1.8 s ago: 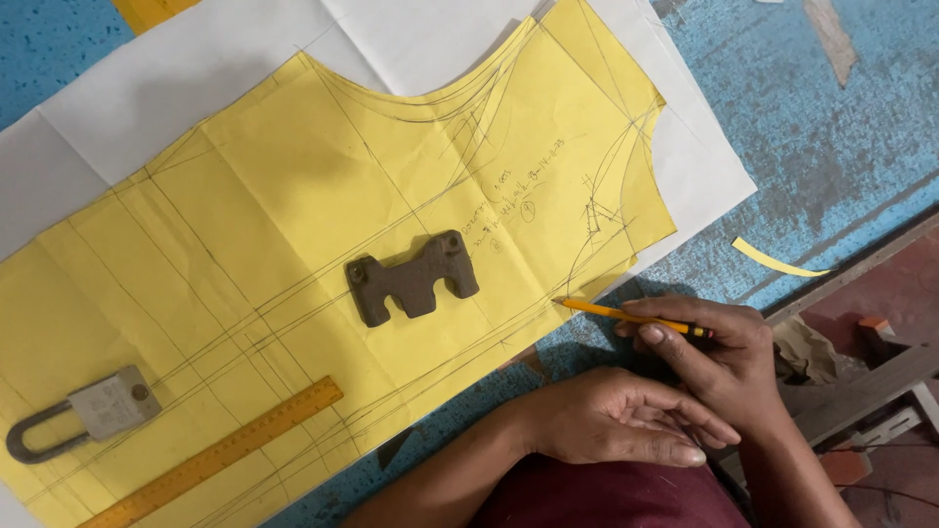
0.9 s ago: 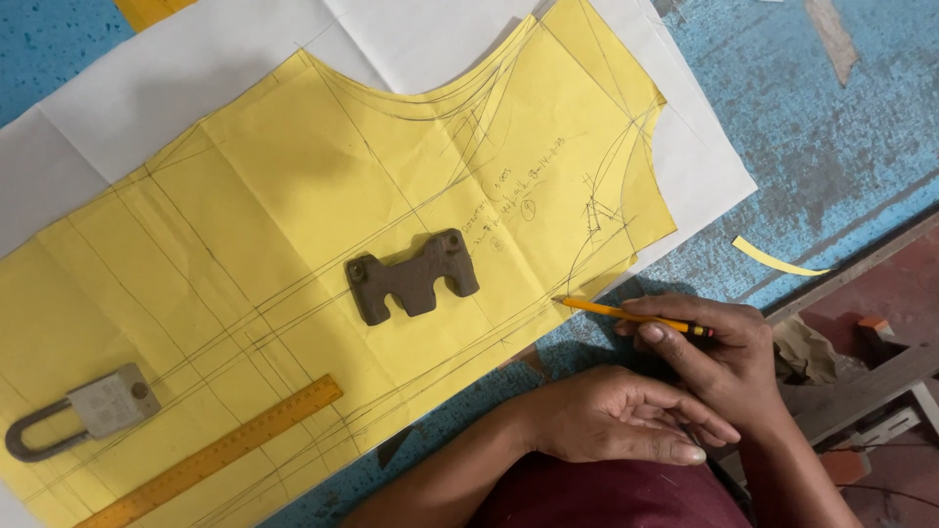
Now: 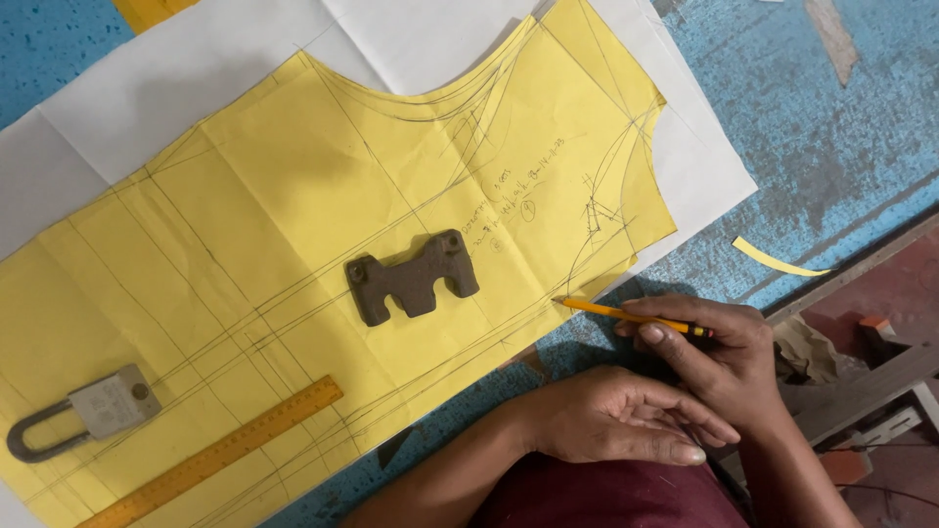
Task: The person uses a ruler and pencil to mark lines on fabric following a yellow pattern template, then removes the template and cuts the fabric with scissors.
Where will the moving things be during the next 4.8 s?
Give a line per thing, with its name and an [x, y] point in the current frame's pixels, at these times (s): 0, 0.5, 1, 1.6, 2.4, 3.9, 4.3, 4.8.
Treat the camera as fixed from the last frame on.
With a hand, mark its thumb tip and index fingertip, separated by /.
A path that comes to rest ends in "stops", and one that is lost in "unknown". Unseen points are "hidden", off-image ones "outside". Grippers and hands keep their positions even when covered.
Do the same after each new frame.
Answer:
yellow pencil: [634, 317] [632, 316] [632, 316] [631, 271] [412, 457] [329, 503] [328, 502] [335, 495]
left hand: [692, 457]/[731, 438] [690, 457]/[730, 439] [694, 458]/[732, 439] [689, 500]/[717, 476] [298, 442]/[258, 372] [282, 447]/[252, 377] [280, 446]/[247, 377] [285, 441]/[253, 368]
right hand: [644, 328]/[629, 307] [643, 327]/[626, 307] [645, 326]/[630, 312] [662, 305]/[644, 296] [423, 492]/[424, 481] outside outside outside

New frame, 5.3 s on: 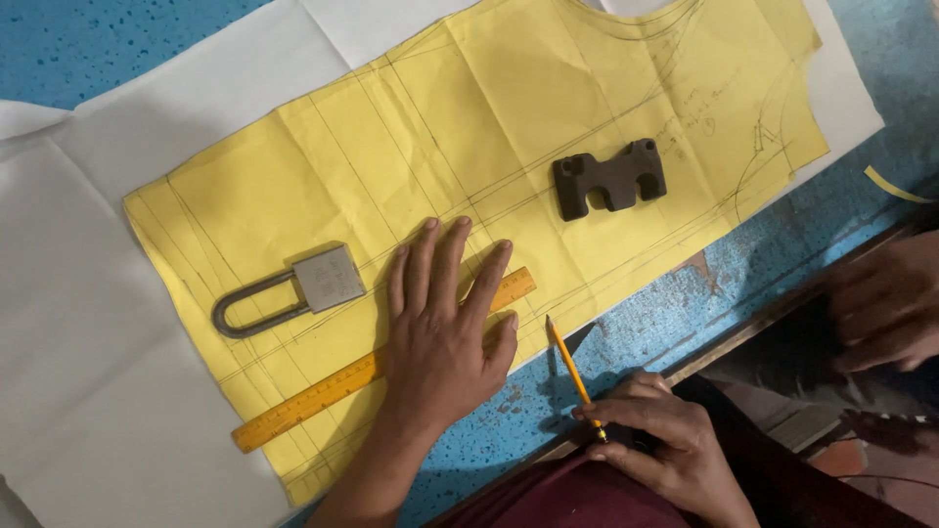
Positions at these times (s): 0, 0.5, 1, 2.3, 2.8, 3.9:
yellow pencil: [577, 378] [576, 375] [576, 375] [581, 371] [602, 356] [601, 354]
right hand: [589, 457]/[578, 415] [586, 454]/[579, 412] [588, 453]/[580, 412] [596, 448]/[583, 404] [606, 433]/[600, 396] [602, 429]/[595, 392]

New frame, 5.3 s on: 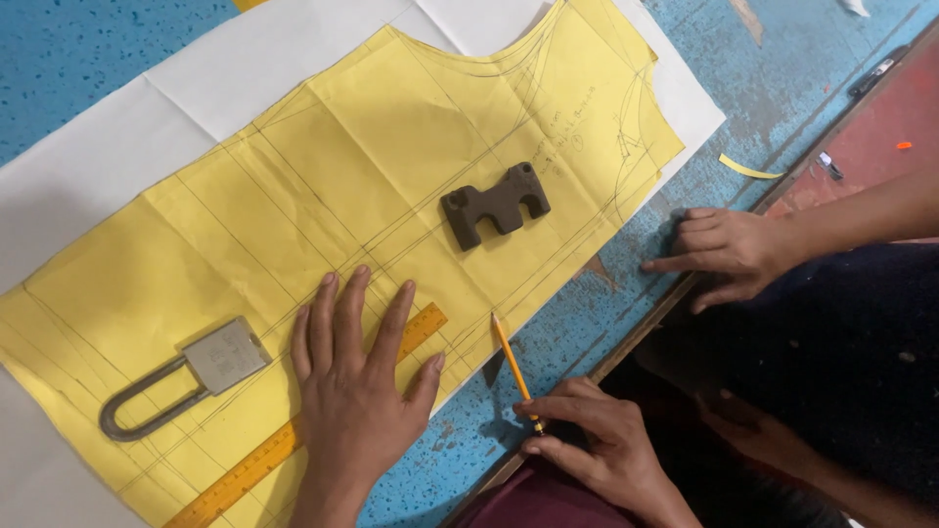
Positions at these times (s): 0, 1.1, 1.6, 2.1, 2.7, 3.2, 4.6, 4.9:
yellow pencil: [518, 373] [517, 371] [517, 371] [606, 388] [619, 415] [610, 420] [760, 142] [745, 134]
orange ruler: [293, 434] [293, 434] [293, 434] [293, 434] [293, 434] [351, 406] [640, 238] [618, 239]
left hand: [438, 353]/[409, 284] [438, 352]/[410, 282] [440, 353]/[411, 283] [444, 356]/[410, 282] [437, 361]/[401, 289] [370, 410]/[336, 378] [665, 227]/[630, 221] [632, 222]/[605, 210]
right hand: [526, 447]/[517, 408] [527, 445]/[518, 410] [528, 445]/[518, 409] [645, 481]/[601, 439] [689, 477]/[641, 446] [685, 415]/[634, 403] [772, 167]/[765, 153] [766, 153]/[762, 144]

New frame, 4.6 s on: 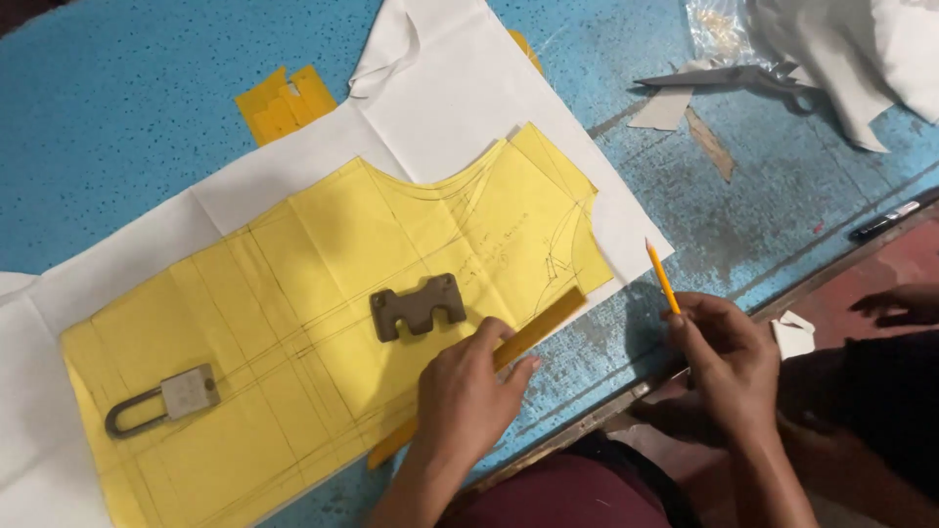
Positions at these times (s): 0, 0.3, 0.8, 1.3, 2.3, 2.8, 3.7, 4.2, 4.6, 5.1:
yellow pencil: [669, 292] [667, 278] [672, 265] [661, 272] [654, 281] [702, 253] [178, 385] [216, 369] [329, 484] hidden
orange ruler: [481, 373] [494, 364] [473, 345] [446, 385] [514, 383] [255, 443] outside outside outside outside
yellow paper pattern template: [337, 320] [337, 320] [321, 326] [306, 339] [323, 340] [377, 288] [377, 288] [340, 274] [370, 275] [348, 317]
silver padlock: [164, 400] [164, 400] [164, 400] [164, 400] [164, 400] [164, 400] [164, 400] [202, 386] [298, 491] hidden
left hand: [537, 361]/[511, 348] [534, 345]/[516, 328] [490, 343]/[480, 346] [463, 377]/[447, 411] [521, 383]/[516, 350] [280, 431]/[277, 423] [113, 526]/outside outside outside outside
right hand: [676, 319]/[676, 303] [684, 301]/[686, 290] [693, 286]/[692, 279] [684, 290]/[685, 281] [686, 296]/[683, 286] [702, 269]/[699, 276] [194, 435]/[176, 365] [198, 420]/[230, 372] outside/[309, 471] [256, 471]/[289, 461]

